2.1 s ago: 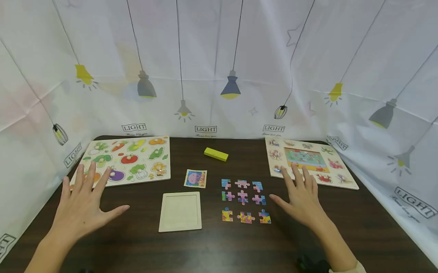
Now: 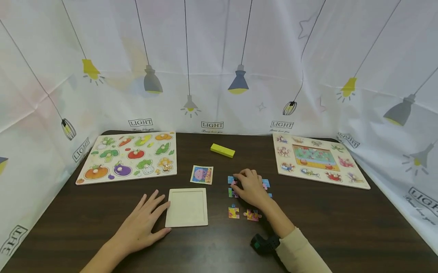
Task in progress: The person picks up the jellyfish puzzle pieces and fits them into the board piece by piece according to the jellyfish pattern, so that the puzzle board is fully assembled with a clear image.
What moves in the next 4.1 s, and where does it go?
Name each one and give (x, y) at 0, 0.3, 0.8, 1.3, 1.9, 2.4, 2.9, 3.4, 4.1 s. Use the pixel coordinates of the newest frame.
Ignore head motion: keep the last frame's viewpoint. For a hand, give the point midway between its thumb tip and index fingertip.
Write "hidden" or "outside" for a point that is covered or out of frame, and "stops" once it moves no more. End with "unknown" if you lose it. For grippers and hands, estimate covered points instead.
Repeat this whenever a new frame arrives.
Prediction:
blue corner jigsaw piece with pink patch: (232, 180) (232, 180) (232, 180) (234, 179) (232, 177) (224, 177) (209, 183) (194, 187) (179, 191)
right hand: (239, 179) (238, 180) (240, 179) (241, 179) (241, 176) (233, 174) (218, 180) (203, 184) (189, 187)

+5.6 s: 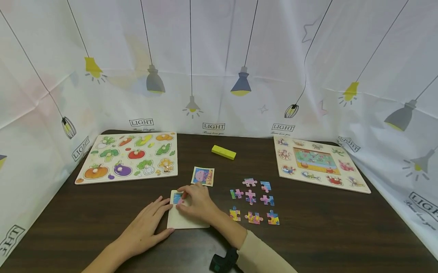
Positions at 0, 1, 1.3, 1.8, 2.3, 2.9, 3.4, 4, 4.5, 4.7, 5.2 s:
right hand: (186, 197) (187, 196) (187, 196) (187, 196) (188, 196) (216, 186) (247, 173) (258, 178) stops

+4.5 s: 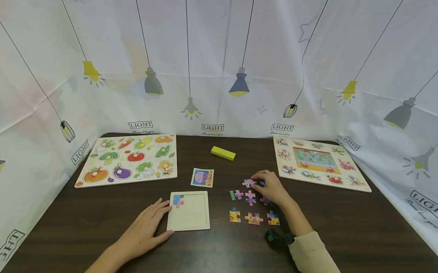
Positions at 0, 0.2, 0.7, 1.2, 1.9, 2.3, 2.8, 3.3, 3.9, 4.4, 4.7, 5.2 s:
pink jigsaw piece with jellyfish eyes: (249, 183) (249, 182) (250, 181) (247, 180) (234, 184) (223, 188) (210, 193) (197, 195) (188, 198) stops
right hand: (258, 181) (258, 181) (258, 180) (254, 182) (242, 180) (232, 184) (221, 187) (206, 189) (200, 192) (199, 193) (200, 193) (198, 196)

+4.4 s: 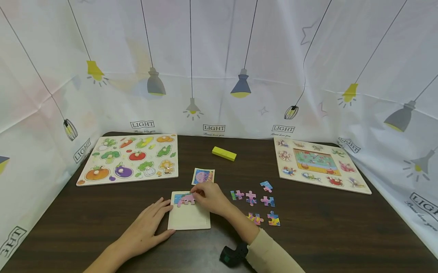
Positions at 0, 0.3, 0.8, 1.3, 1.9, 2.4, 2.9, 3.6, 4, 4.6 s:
right hand: (200, 193) (201, 192) (199, 196) (198, 196) (198, 197) (197, 196) (198, 196) (208, 189) (225, 183) (249, 181)

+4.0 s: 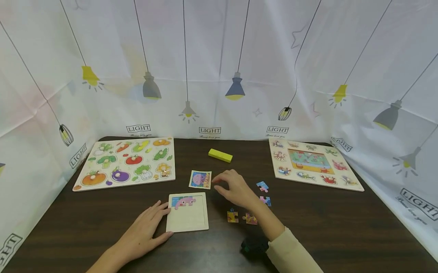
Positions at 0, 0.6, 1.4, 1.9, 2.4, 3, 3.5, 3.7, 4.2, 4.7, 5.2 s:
blue corner jigsaw piece with pink tab: (263, 187) (263, 186) (263, 185) (262, 185) (263, 185) (264, 184) (259, 185) (253, 186) (240, 188) (225, 191) (211, 194)
right hand: (222, 184) (245, 181) (268, 184) (268, 182) (268, 183) (270, 183) (267, 181) (262, 181) (249, 184) (234, 185) (220, 189)

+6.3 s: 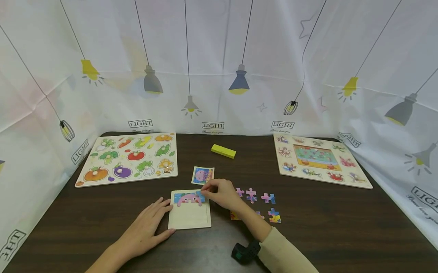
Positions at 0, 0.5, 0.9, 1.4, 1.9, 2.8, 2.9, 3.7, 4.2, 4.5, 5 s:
right hand: (210, 191) (210, 191) (209, 192) (207, 193) (207, 192) (206, 192) (206, 194) (207, 195) (215, 191) (225, 188) (240, 188)

